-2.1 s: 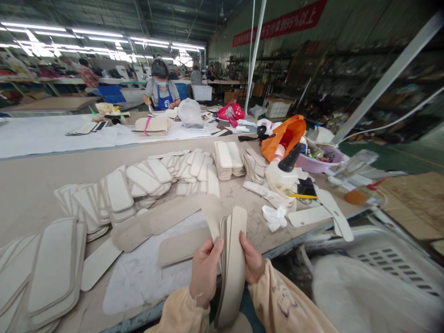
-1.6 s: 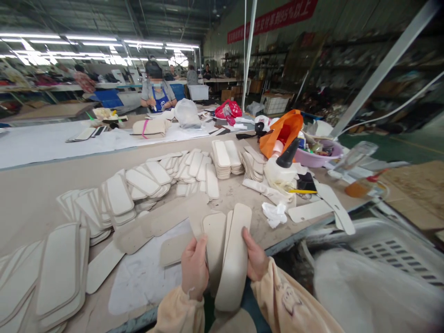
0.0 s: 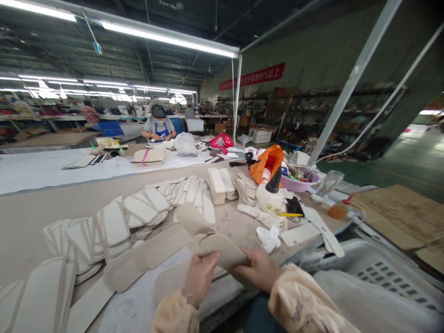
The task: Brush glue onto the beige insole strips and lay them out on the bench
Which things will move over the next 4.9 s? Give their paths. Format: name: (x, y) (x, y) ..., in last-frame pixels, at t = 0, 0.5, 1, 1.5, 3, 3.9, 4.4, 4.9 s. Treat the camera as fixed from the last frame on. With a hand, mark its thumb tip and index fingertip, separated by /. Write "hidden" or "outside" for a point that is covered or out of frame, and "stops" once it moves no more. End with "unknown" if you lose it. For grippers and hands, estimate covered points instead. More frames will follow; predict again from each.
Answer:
small bundle of beige insole strips: (219, 251) (224, 231) (235, 234) (228, 224) (221, 318) (200, 286) (192, 271) (191, 274)
left hand: (218, 250)/(218, 237) (204, 250)/(203, 234) (221, 250)/(222, 236) (211, 232)/(210, 220) (203, 332)/(199, 328) (177, 300)/(174, 296) (174, 276)/(171, 266) (141, 265)/(138, 253)
right hand: (237, 270)/(232, 268) (242, 243)/(240, 238) (248, 246)/(246, 238) (250, 235)/(246, 233) (244, 293)/(245, 261) (233, 264)/(230, 255) (223, 252)/(226, 243) (237, 269)/(237, 258)

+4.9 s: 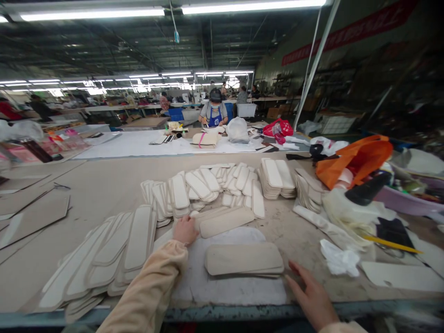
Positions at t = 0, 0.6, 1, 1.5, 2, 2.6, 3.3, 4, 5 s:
beige insole strip: (226, 222) (225, 221) (224, 221) (211, 232) (210, 230) (192, 223) (245, 251) stops
beige insole strip: (205, 217) (205, 217) (205, 217) (205, 217) (205, 217) (205, 217) (205, 217) (211, 224) (214, 230)
left hand: (197, 230)/(195, 220) (204, 223)/(199, 215) (211, 230)/(207, 220) (192, 241)/(196, 233) (202, 243)/(201, 231) (185, 225)/(184, 225) (237, 248)/(237, 238) (207, 239)/(204, 225) (209, 234)/(203, 217)

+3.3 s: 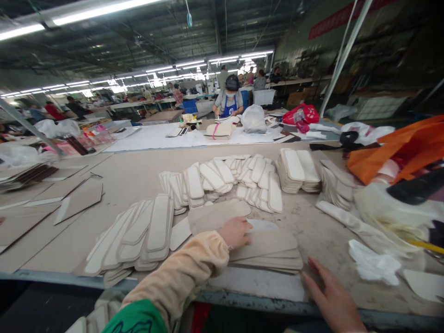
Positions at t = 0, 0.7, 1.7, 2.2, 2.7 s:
left hand: (251, 241)/(252, 231) (221, 230)/(218, 215) (222, 224)/(217, 207) (219, 217)/(220, 210) (219, 216)/(221, 207)
right hand: (307, 274)/(308, 261) (306, 275)/(306, 261) (307, 277)/(302, 263) (309, 279)/(302, 263) (319, 270)/(317, 256)

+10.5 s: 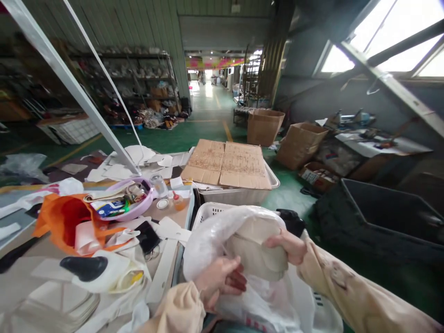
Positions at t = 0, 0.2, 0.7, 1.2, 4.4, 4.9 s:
thick stack of beige insole strips: (258, 250) (258, 258) (243, 271) (243, 270) hidden hidden
left hand: (240, 254)/(247, 273) (230, 256)/(245, 261) (226, 253)/(221, 240) (224, 259)/(228, 254) unknown
right hand: (266, 237)/(260, 231) (268, 254)/(259, 241) (263, 280)/(254, 256) (265, 257)/(257, 246) outside outside

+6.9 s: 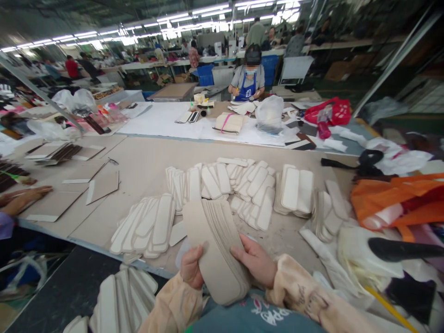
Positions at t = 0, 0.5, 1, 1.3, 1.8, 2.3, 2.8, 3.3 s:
thick stack of beige insole strips: (217, 252) (250, 221) (284, 234) (265, 237) (232, 240) (239, 267) (238, 260) (235, 260)
left hand: (203, 246)/(210, 235) (250, 235)/(244, 214) (232, 228)/(235, 227) (259, 243)/(260, 242) (232, 238)/(229, 227) (217, 271)/(214, 259) (216, 261)/(208, 251) (209, 249)/(209, 244)
right hand: (233, 249)/(224, 238) (258, 247)/(254, 225) (302, 255)/(291, 246) (293, 253)/(278, 238) (262, 250)/(263, 226) (266, 274)/(264, 261) (263, 263)/(266, 256) (262, 269)/(264, 255)

